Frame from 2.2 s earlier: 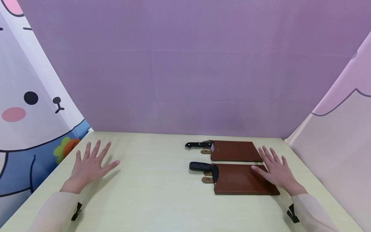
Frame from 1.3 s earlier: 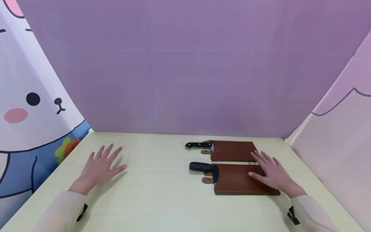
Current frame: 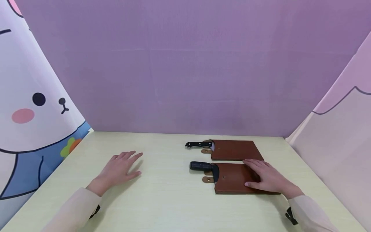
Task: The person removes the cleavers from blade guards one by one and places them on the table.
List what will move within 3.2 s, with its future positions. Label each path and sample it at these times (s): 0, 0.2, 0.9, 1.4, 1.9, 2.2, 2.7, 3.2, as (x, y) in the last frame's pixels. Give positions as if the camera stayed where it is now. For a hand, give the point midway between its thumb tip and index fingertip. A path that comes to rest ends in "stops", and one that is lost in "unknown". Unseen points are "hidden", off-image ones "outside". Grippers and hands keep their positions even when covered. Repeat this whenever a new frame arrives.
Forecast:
left hand: (140, 164) (143, 164) (158, 166) (168, 168) (178, 169) (185, 167) (193, 164) (200, 163)
right hand: (244, 173) (242, 174) (236, 177) (233, 178) stops

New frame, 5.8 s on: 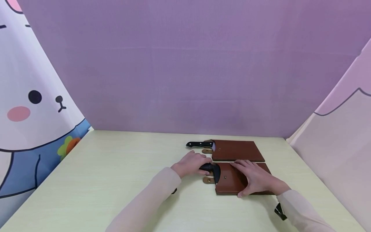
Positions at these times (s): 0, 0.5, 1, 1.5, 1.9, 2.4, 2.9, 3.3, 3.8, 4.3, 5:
left hand: (209, 170) (209, 169) (208, 169) (207, 168) (207, 168) (206, 168) (205, 168) (204, 167) (202, 167) (199, 166) (196, 167)

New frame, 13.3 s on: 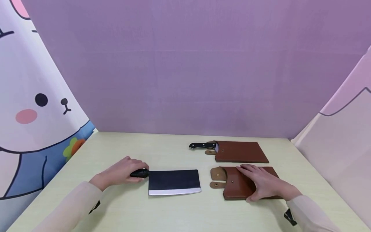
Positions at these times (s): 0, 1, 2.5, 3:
left hand: (145, 175) (145, 177) (170, 164) (183, 158)
right hand: (241, 184) (241, 184) (235, 165) (232, 157)

